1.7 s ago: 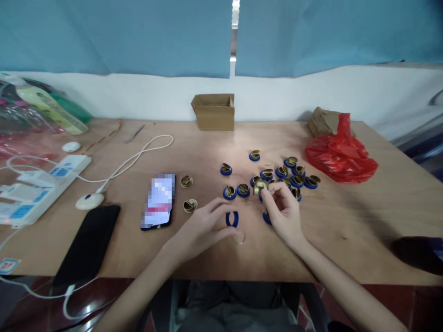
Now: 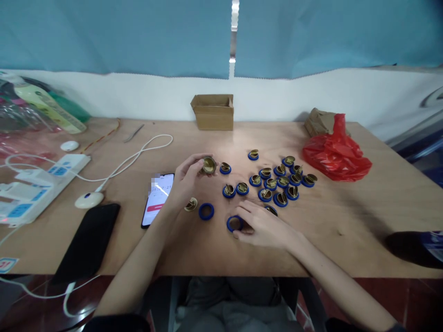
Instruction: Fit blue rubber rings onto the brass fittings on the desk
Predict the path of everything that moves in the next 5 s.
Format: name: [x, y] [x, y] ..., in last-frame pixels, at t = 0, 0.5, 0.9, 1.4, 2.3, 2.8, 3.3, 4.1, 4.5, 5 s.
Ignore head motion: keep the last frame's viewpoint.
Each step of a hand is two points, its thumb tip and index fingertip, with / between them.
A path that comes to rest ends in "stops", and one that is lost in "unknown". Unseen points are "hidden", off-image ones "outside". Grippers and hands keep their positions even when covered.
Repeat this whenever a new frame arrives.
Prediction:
brass fitting: [208, 166] [201, 164] [211, 170] [232, 202] [199, 183] stops
blue rubber ring: [235, 224] [205, 211] [203, 206] stops
brass fitting: [229, 189] [229, 189] [229, 189] [229, 189] [229, 190] [232, 186] [239, 193] [242, 194] [245, 193] [238, 189]
blue rubber ring: [229, 192] [229, 192] [229, 192] [229, 192] [231, 192] [235, 185] [241, 188] [241, 191] [245, 194] [239, 191]
left hand: [203, 160]/[211, 157] [196, 155]/[207, 154] [209, 167]/[216, 160] [236, 207]/[240, 199] [231, 196]/[231, 188] [232, 190]/[235, 177] [240, 198]/[243, 180] [242, 200]/[240, 187] [240, 199]/[242, 188] [230, 195]/[231, 188]
right hand: [236, 230]/[236, 223] [207, 216]/[203, 210] [227, 191]/[226, 193] [252, 187]/[249, 188] [248, 189]/[245, 191] [245, 191]/[245, 185] [245, 195]/[243, 184] [251, 196]/[242, 191] [252, 195]/[244, 191] [242, 196]/[242, 187]

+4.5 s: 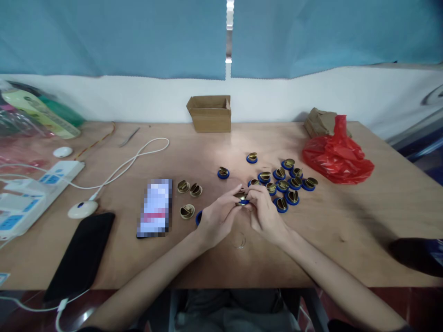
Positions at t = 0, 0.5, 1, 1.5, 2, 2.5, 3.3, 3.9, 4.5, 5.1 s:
brass fitting: [243, 200] [236, 196] [237, 193] [241, 201] [241, 201] [238, 194] [239, 194] [250, 181] [247, 186] [241, 194]
blue rubber ring: [243, 202] [237, 199] [238, 196] [241, 204] [242, 207] [239, 199] [239, 202] [242, 231] [208, 201] [205, 219]
left hand: [238, 206]/[240, 196] [228, 202]/[229, 195] [231, 201]/[231, 195] [237, 207]/[235, 200] [236, 208]/[235, 205] [228, 200]/[230, 196] [231, 201]/[230, 197] [239, 223]/[240, 224] [207, 197]/[204, 199] [213, 195]/[215, 195]
right hand: [251, 203]/[243, 198] [241, 203]/[240, 195] [243, 201]/[242, 194] [249, 204]/[248, 204] [247, 206]/[246, 203] [241, 201]/[245, 196] [239, 204]/[246, 202] [257, 188]/[252, 182] [253, 191]/[247, 187] [251, 205]/[242, 202]

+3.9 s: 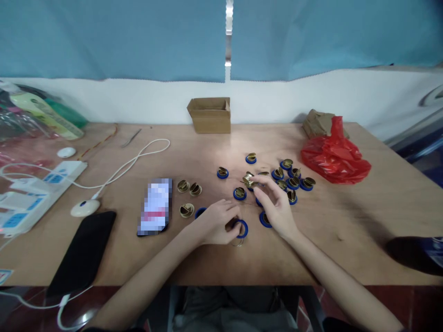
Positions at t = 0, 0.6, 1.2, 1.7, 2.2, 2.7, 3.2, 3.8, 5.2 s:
brass fitting: [248, 180] [245, 185] [239, 192] [232, 193] [231, 209] [208, 195] [207, 192] hidden [205, 193]
blue rubber ring: [240, 229] [207, 199] [197, 212] stops
blue rubber ring: [239, 195] [239, 195] [239, 195] [239, 195] [239, 195] [239, 195] [237, 196] [230, 194] [233, 196]
left hand: [238, 222]/[239, 222] [206, 197]/[203, 198] [212, 194]/[214, 194] [232, 196]/[235, 191] [239, 217]/[234, 208] [213, 197]/[208, 195] [211, 195]/[207, 191] [229, 194]/[235, 189] [234, 205]/[240, 193]
right hand: [255, 187]/[250, 181] [251, 190]/[246, 186] [249, 203]/[240, 200] [250, 203]/[244, 200] [255, 192]/[251, 189] [251, 191]/[247, 189] [241, 198]/[235, 197] [243, 207]/[233, 199] [244, 201]/[242, 193]

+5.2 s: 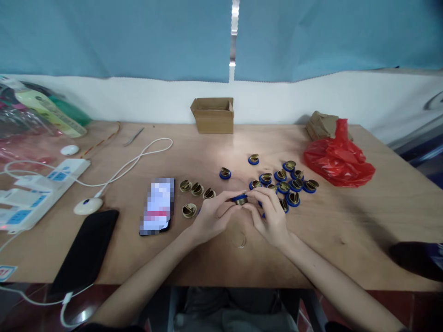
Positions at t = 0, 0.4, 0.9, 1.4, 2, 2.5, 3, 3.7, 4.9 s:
brass fitting: [240, 201] [241, 202] [241, 201] [243, 202] [239, 196] [238, 197] [240, 195] [250, 185] [228, 204]
blue rubber ring: [239, 198] [240, 199] [240, 198] [245, 202] [239, 201] [238, 197] [239, 202] [237, 219] [209, 220]
left hand: [237, 206]/[243, 194] [237, 206]/[244, 194] [236, 205]/[243, 195] [238, 206]/[246, 201] [229, 202]/[233, 196] [230, 202]/[229, 196] [232, 200]/[232, 197] [234, 213]/[237, 215] [233, 192]/[240, 194]
right hand: [248, 203]/[245, 194] [248, 203]/[246, 197] [247, 203]/[246, 194] [247, 202]/[246, 200] [242, 206]/[242, 199] [244, 203]/[245, 195] [248, 199]/[245, 200] [266, 183]/[255, 180] [235, 229]/[222, 215]

